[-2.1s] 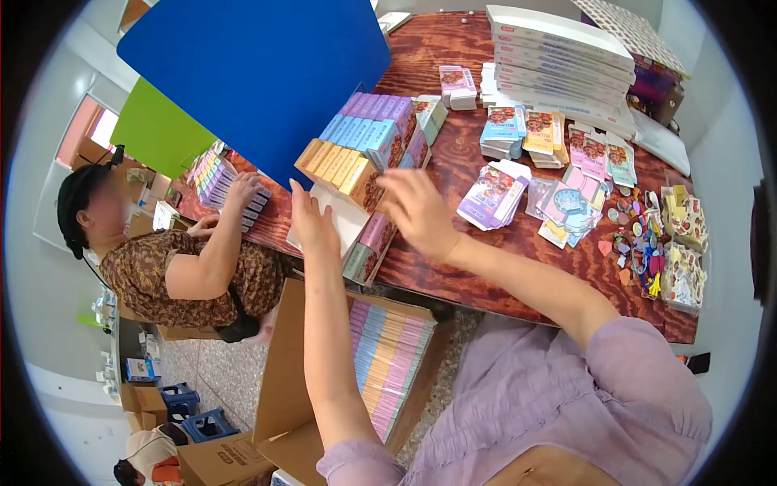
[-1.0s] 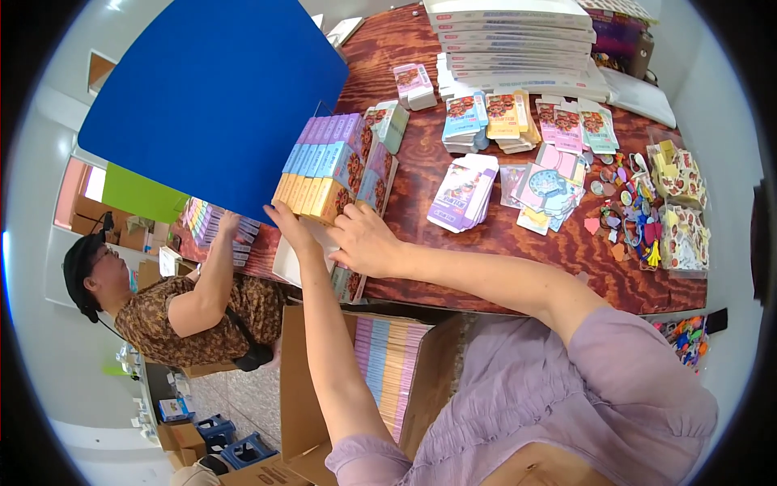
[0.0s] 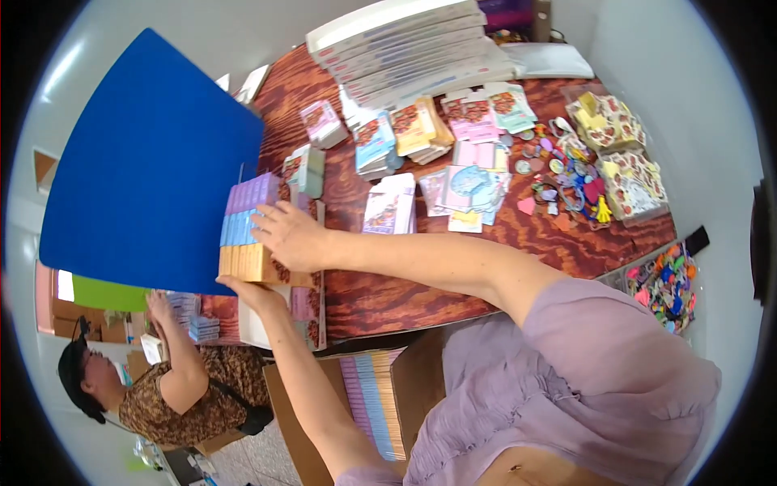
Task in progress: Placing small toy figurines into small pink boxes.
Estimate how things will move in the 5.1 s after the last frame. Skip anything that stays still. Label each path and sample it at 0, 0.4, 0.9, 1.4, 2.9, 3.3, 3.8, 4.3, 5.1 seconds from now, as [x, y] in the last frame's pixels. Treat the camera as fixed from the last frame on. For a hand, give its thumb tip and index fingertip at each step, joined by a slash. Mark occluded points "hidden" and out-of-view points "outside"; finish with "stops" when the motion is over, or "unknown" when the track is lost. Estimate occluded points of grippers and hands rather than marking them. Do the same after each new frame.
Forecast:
pink carton: [476, 114] [476, 114] [476, 114] [476, 114] [434, 100] [425, 182] [429, 274] [430, 291] [467, 294]
pink carton: [456, 114] [456, 114] [456, 114] [456, 114] [451, 99] [447, 179] [464, 269] [467, 254] [467, 254]
left hand: [216, 279]/[232, 255] [254, 248]/[217, 240] [187, 351]/[176, 322] [490, 77]/[458, 27] [418, 99]/[422, 100] [405, 184]/[413, 179] [416, 273]/[416, 273] [405, 291]/[412, 297] [440, 287]/[445, 298]
right hand: [277, 249]/[258, 229] [435, 296]/[428, 291] [663, 117]/[644, 93] [713, 78]/[691, 48] [498, 133]/[497, 122] [486, 138]/[485, 130] [456, 249]/[454, 234] [473, 161]/[475, 162] [453, 138]/[455, 137]

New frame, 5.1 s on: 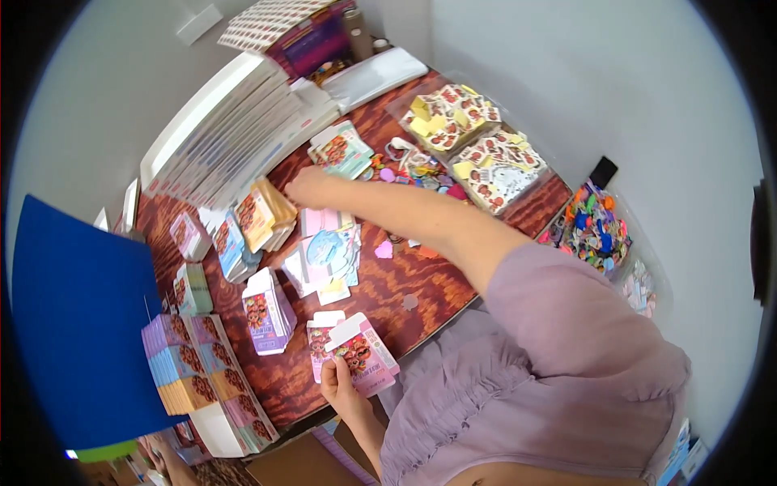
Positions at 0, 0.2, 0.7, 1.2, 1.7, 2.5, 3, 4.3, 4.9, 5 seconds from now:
pink carton: [362, 356] [357, 357] [354, 365] [369, 341] [372, 347] [386, 347] [382, 344] [387, 319] [404, 329] [411, 328]
left hand: [336, 359]/[345, 366] [332, 360]/[342, 366] [329, 371]/[338, 376] [355, 337]/[349, 325] [356, 349]/[367, 322] [382, 351]/[375, 311] [380, 352]/[376, 314] [381, 335]/[353, 313] [400, 338]/[361, 313] [404, 341]/[364, 312]
right hand: [302, 204]/[305, 201] [299, 208]/[299, 205] [295, 193]/[295, 190] [545, 207]/[544, 206] [424, 220]/[420, 210] [367, 321]/[349, 305] [388, 340]/[365, 321] [389, 297]/[380, 288] [392, 304]/[389, 302] [393, 300]/[394, 298]

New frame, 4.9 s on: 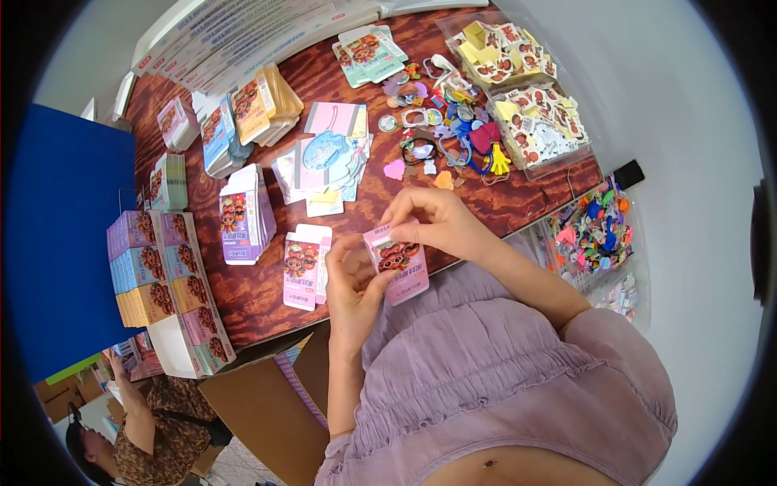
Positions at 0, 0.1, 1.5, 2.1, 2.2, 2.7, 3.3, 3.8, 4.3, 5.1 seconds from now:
pink carton: [398, 262] [405, 264] [322, 250] [347, 254] [346, 248] [354, 241] [369, 235] [371, 240] [369, 241] [374, 222]
blue illustrated card: [325, 151] [325, 151] [319, 158] [356, 238] [353, 239] [360, 236] [368, 232] [374, 230] hidden hidden
dark cord bracelet: [419, 148] [419, 148] [419, 148] [419, 148] [419, 148] [419, 148] [409, 156] [375, 201] [382, 220] [385, 217]
left hand: [392, 272]/[354, 233] [395, 276]/[358, 232] [345, 267]/[300, 239] [369, 269]/[333, 235] [369, 267]/[332, 235] [377, 264]/[338, 230] [380, 260]/[345, 224] [386, 262]/[350, 227] [380, 265]/[340, 228] [397, 248]/[355, 207]
right hand: [395, 232]/[392, 228] [396, 227]/[398, 225] [328, 152]/[319, 136] [358, 230]/[349, 200] [384, 220]/[376, 195] [420, 161]/[414, 151] [413, 151]/[410, 146] [396, 194]/[398, 185] [393, 210]/[391, 195] [494, 155]/[497, 155]

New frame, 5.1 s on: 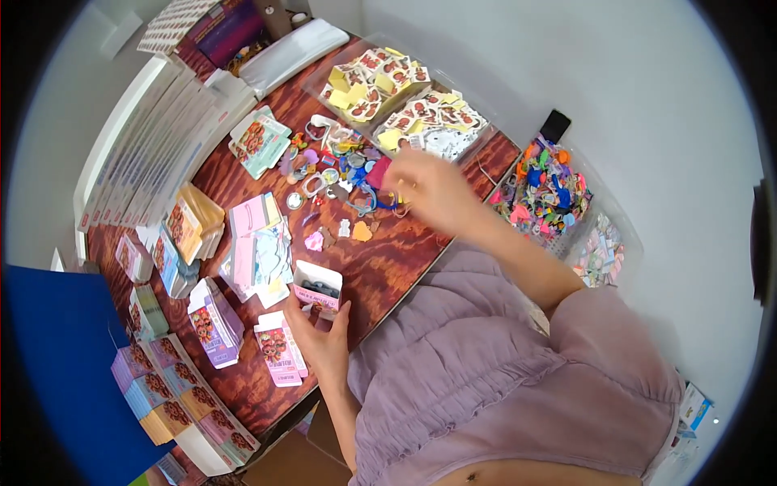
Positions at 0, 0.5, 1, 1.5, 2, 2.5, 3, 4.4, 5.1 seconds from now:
pink carton: [318, 292] [326, 286] [327, 289] [330, 287] [334, 288] [330, 292] [311, 314] [352, 309] [303, 348]
dark cord bracelet: [319, 287] [330, 282] [330, 286] [332, 286] [337, 286] [333, 288] hidden hidden hidden
small cartoon sticker: hidden hidden hidden hidden [428, 122] [327, 273] hidden hidden hidden
left hand: [347, 305]/[296, 285] [353, 304]/[303, 282] [352, 309]/[299, 282] [356, 308]/[309, 284] [357, 307]/[308, 283] [353, 305]/[308, 290] [343, 308]/[295, 298] [357, 320]/[308, 291] [316, 356]/[274, 342]
right hand: [390, 191]/[395, 188] [439, 133]/[443, 130] [445, 140]/[448, 136] [419, 148]/[416, 140] [427, 122]/[431, 122] [331, 262]/[327, 251] [320, 291]/[305, 285] [343, 279]/[344, 276] [303, 326]/[298, 318]

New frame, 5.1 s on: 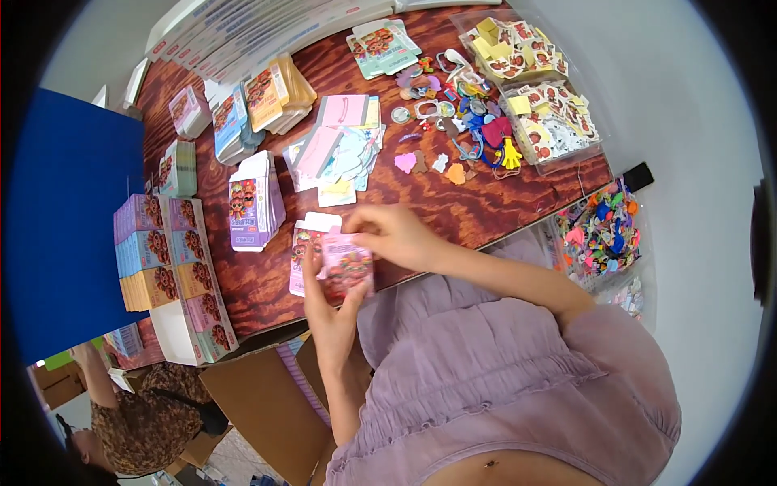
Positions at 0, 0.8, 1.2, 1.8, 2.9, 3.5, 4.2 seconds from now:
pink carton: [347, 264] [263, 293] stops
pink carton: [308, 253] [351, 292] [387, 255] [399, 239] [414, 263] [332, 236] [334, 232]
left hand: [351, 279]/[313, 248] [376, 311]/[372, 275] [393, 274]/[400, 242] [385, 256]/[354, 215] [398, 266]/[372, 226] [374, 246]/[323, 213] [357, 250]/[316, 223]
right hand: [354, 242]/[351, 232] [357, 277]/[352, 282] [397, 234]/[380, 218] [405, 223]/[408, 192] [412, 230]/[412, 223] [364, 208]/[363, 207] [357, 131]/[359, 124]

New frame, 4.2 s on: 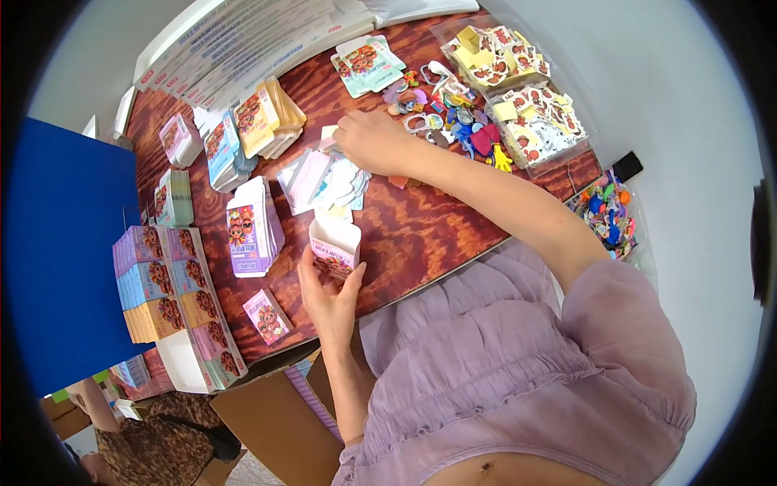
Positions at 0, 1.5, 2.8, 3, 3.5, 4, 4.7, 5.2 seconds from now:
pink carton: [334, 252] [371, 257] [374, 238] [381, 237] [409, 252] [412, 226] [424, 225] [416, 230]
pink illustrated card: [339, 135] [385, 238] hidden hidden hidden hidden hidden hidden
white plastic trinket: [416, 122] [416, 122] [421, 122] [407, 157] [427, 237] hidden hidden hidden
left hand: [358, 267]/[315, 244] [380, 277]/[345, 240] [386, 263]/[348, 229] [387, 261]/[351, 227] [416, 283]/[392, 237] [427, 253]/[396, 214] [434, 254]/[406, 210] [426, 258]/[398, 216]
right hand: [349, 149]/[350, 142] [378, 236]/[386, 229] [420, 129]/[420, 118] [415, 165]/[412, 163] [430, 241]/[407, 233] [438, 201]/[436, 187] [528, 145]/[533, 139] [535, 137]/[540, 133]

